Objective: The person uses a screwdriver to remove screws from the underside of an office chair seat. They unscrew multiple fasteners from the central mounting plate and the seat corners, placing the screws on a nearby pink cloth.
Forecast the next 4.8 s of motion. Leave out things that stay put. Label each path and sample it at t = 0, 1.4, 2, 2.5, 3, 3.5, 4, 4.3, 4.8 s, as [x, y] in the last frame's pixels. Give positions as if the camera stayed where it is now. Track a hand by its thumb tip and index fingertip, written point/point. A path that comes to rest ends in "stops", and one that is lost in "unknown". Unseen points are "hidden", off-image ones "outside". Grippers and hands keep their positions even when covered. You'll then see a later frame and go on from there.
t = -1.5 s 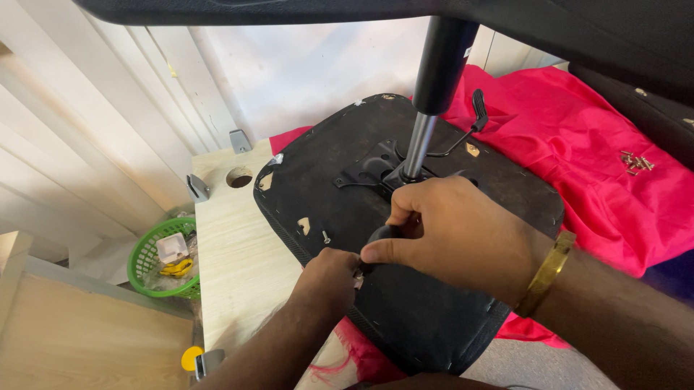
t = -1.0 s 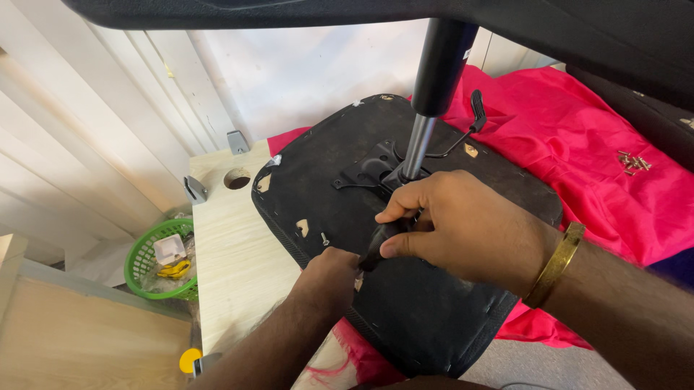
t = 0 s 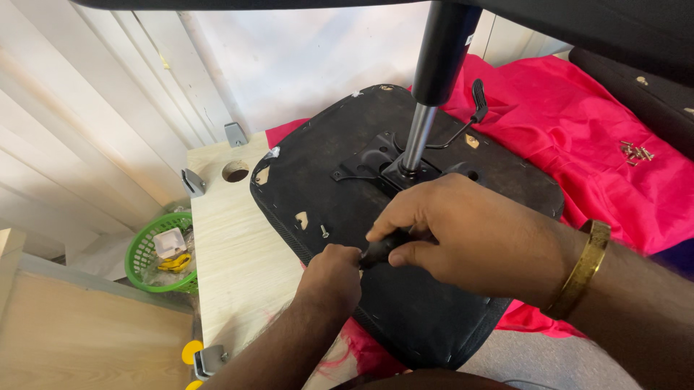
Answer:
black-handled screwdriver: [378, 250] [377, 236] [381, 236] [389, 244] [381, 257] [377, 246] [391, 244] [398, 247] [402, 249]
small silver screw: hidden hidden hidden hidden hidden [361, 269] [359, 269] [347, 273] [347, 273]
left hand: [351, 272]/[360, 270] [357, 274]/[355, 277] [352, 269]/[351, 277] [354, 272]/[357, 274] [356, 268]/[357, 275] [350, 275]/[357, 278] [351, 272]/[359, 271] [357, 275]/[359, 262] [320, 243]/[325, 239]
right hand: [375, 267]/[363, 237] [389, 239]/[393, 213] [389, 238]/[408, 224] [394, 250]/[399, 219] [388, 275]/[406, 246] [372, 241]/[406, 232] [394, 234]/[422, 229] [406, 220]/[445, 246] [417, 225]/[444, 248]

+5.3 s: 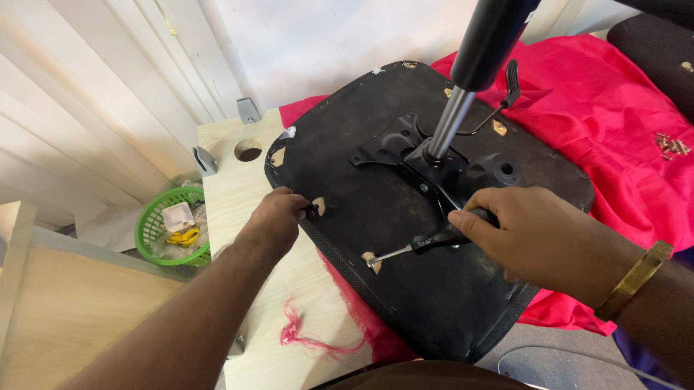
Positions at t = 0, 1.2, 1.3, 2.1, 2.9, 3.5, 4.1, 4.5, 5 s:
black-handled screwdriver: [434, 239] [429, 235] [429, 235] [411, 194] [361, 176] [357, 174] [344, 173] [336, 178] [328, 166]
left hand: [301, 211]/[310, 205] [319, 208]/[331, 206] [319, 207]/[327, 204] [313, 209]/[318, 210] stops
right hand: [450, 217]/[475, 241] [443, 236]/[456, 232] [447, 237]/[453, 228] [427, 195]/[435, 173] [384, 177]/[375, 152] [375, 175]/[373, 150] [347, 171]/[353, 152] [337, 167]/[362, 158] [326, 149]/[359, 148]

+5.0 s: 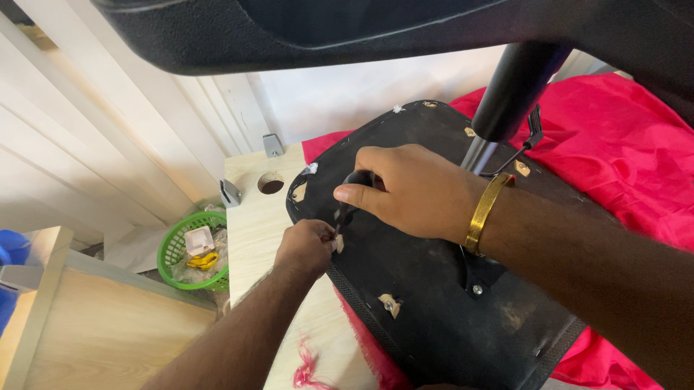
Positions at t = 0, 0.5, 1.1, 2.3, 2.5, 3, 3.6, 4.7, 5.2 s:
left hand: [335, 243]/[336, 239] [340, 243]/[342, 243] [338, 243]/[338, 235] [335, 241]/[334, 237] [330, 238]/[337, 229] [335, 237]/[337, 230] [336, 239]/[335, 234] [332, 241]/[336, 237] [332, 236]/[334, 225]
right hand: [344, 193]/[375, 192] [347, 187]/[347, 191] [363, 184]/[350, 185] [365, 179]/[343, 174] [345, 190]/[330, 175] [332, 199]/[330, 192] [346, 190]/[339, 188] [353, 186]/[337, 188] [362, 187]/[349, 176]

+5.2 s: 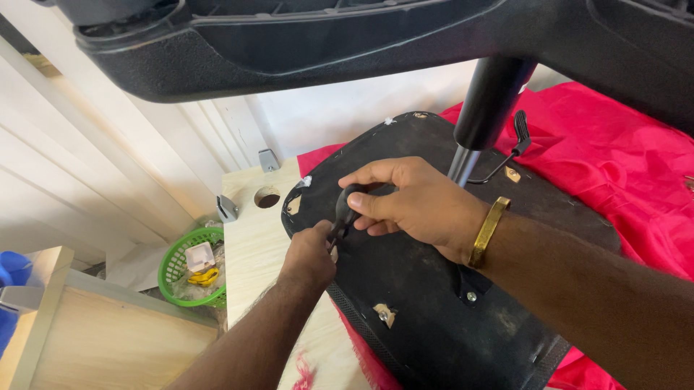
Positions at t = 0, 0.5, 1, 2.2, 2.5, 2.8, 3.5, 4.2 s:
right hand: [353, 198]/[342, 189] [328, 241]/[332, 216] [343, 207]/[330, 207] [330, 220]/[342, 220] [331, 219]/[334, 218] [343, 213]/[331, 210] [332, 239]/[337, 226] [334, 223]/[334, 217]

